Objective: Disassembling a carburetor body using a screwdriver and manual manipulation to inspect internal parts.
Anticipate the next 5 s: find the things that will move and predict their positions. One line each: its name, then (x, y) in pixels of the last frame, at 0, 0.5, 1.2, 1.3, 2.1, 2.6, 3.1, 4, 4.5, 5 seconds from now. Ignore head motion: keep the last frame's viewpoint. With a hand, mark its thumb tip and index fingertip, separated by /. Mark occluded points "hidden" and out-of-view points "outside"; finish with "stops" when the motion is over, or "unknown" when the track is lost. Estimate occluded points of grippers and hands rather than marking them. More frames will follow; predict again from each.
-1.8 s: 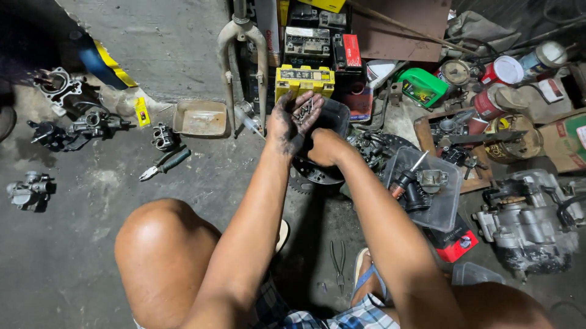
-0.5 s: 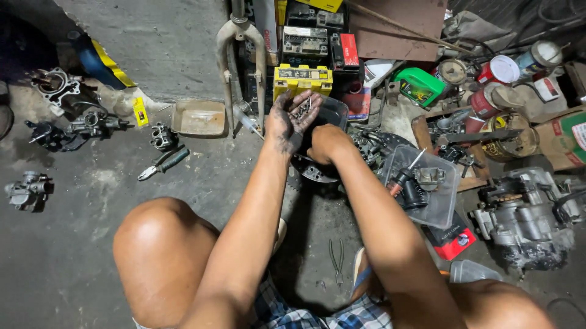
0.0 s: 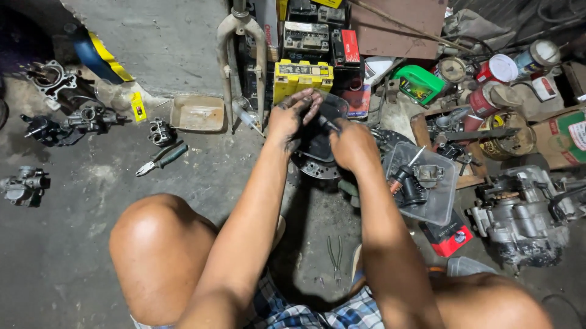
green-handled toothbrush: (333, 127) (344, 129) (345, 130) (342, 130) (342, 131) (341, 131) (362, 117) (430, 153) (368, 118) (337, 114)
handful of small screws and jets: (301, 108) hidden hidden hidden hidden hidden (322, 120) (330, 128) (334, 132) hidden
left hand: (309, 98)/(309, 89) (319, 111)/(317, 103) (317, 108)/(313, 101) (319, 109)/(315, 102) (318, 110)/(314, 99) (321, 110)/(315, 99) (338, 128)/(335, 113) (369, 132)/(367, 123) (336, 120)/(346, 114) (321, 122)/(321, 113)
right hand: (333, 135)/(337, 124) (346, 138)/(341, 133) (347, 137)/(348, 131) (343, 138)/(344, 133) (343, 138)/(342, 134) (343, 139)/(342, 134) (348, 126)/(351, 121) (420, 157)/(424, 159) (357, 130)/(360, 123) (331, 125)/(336, 113)

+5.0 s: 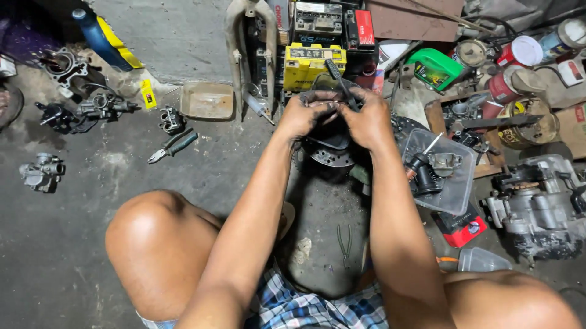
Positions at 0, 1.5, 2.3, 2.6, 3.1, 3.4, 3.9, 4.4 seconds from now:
green-handled toothbrush: (349, 96) (307, 97) (369, 98) (372, 106) (379, 103) (374, 103) (365, 97) (368, 93)
left hand: (332, 105)/(332, 95) (308, 82)/(313, 85) (335, 93)/(333, 91) (342, 99)/(338, 98) (339, 96)/(335, 96) (340, 97)/(337, 97) (337, 96)/(333, 94) (344, 101)/(341, 95)
right hand: (342, 108)/(348, 95) (336, 131)/(339, 127) (350, 106)/(354, 108) (358, 112)/(360, 118) (361, 105)/(359, 112) (345, 109)/(349, 105) (339, 99)/(344, 97) (354, 93)/(348, 107)

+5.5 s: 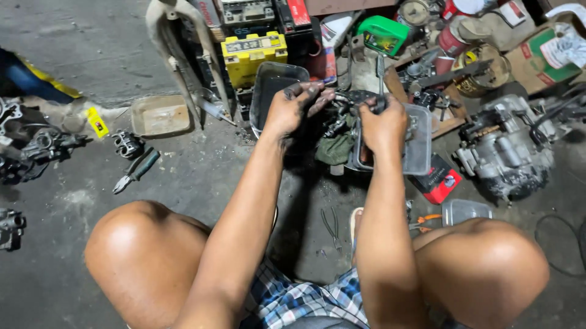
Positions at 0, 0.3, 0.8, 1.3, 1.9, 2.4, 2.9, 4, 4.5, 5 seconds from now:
green-handled toothbrush: (381, 96) (400, 109) (364, 108) (362, 97) (413, 121) (399, 143) (405, 139) (285, 116) (295, 110) (295, 110)
silver carburetor float bowl: (407, 130) (407, 130) (407, 130) (407, 130) (407, 130) (407, 130) (407, 130) (407, 130) (406, 130) (419, 116)
left hand: (315, 88)/(321, 85) (326, 80)/(349, 85) (333, 81)/(350, 91) (328, 95)/(328, 84) (366, 97)/(372, 99) (386, 111)/(386, 107) (396, 115)/(396, 100) (372, 120)/(373, 117) (396, 110)/(390, 104) (395, 104)/(393, 101)
right hand: (365, 105)/(374, 105) (385, 114)/(390, 115) (353, 115)/(357, 105) (339, 106)/(343, 98) (406, 110)/(399, 110) (404, 133)/(398, 128) (407, 130)/(402, 122) (287, 104)/(295, 97) (416, 130)/(426, 133) (440, 122)/(440, 119)

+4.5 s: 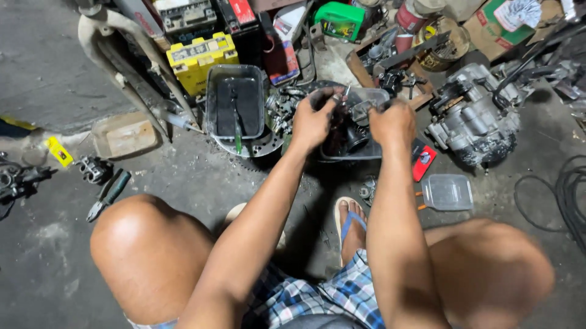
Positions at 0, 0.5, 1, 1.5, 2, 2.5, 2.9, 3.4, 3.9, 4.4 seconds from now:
silver carburetor float bowl: (363, 111) (371, 96) (357, 88) (353, 96) (348, 98) (346, 95) (340, 94) (340, 94) (345, 101) (349, 101)
left hand: (344, 95)/(339, 90) (342, 89)/(342, 86) (343, 89)/(340, 84) (355, 108)/(344, 81) (350, 109)/(338, 78) (344, 103)/(332, 75) (347, 114)/(332, 79) (348, 113)/(332, 79) (350, 106)/(341, 90) (345, 104)/(340, 97)
right hand: (373, 111)/(384, 111) (392, 98)/(391, 95) (371, 99)/(372, 92) (370, 107)/(365, 92) (361, 98)/(360, 92) (368, 99)/(362, 84) (393, 96)/(390, 92) (394, 100)/(387, 94) (360, 107)/(360, 101) (341, 117)/(354, 99)

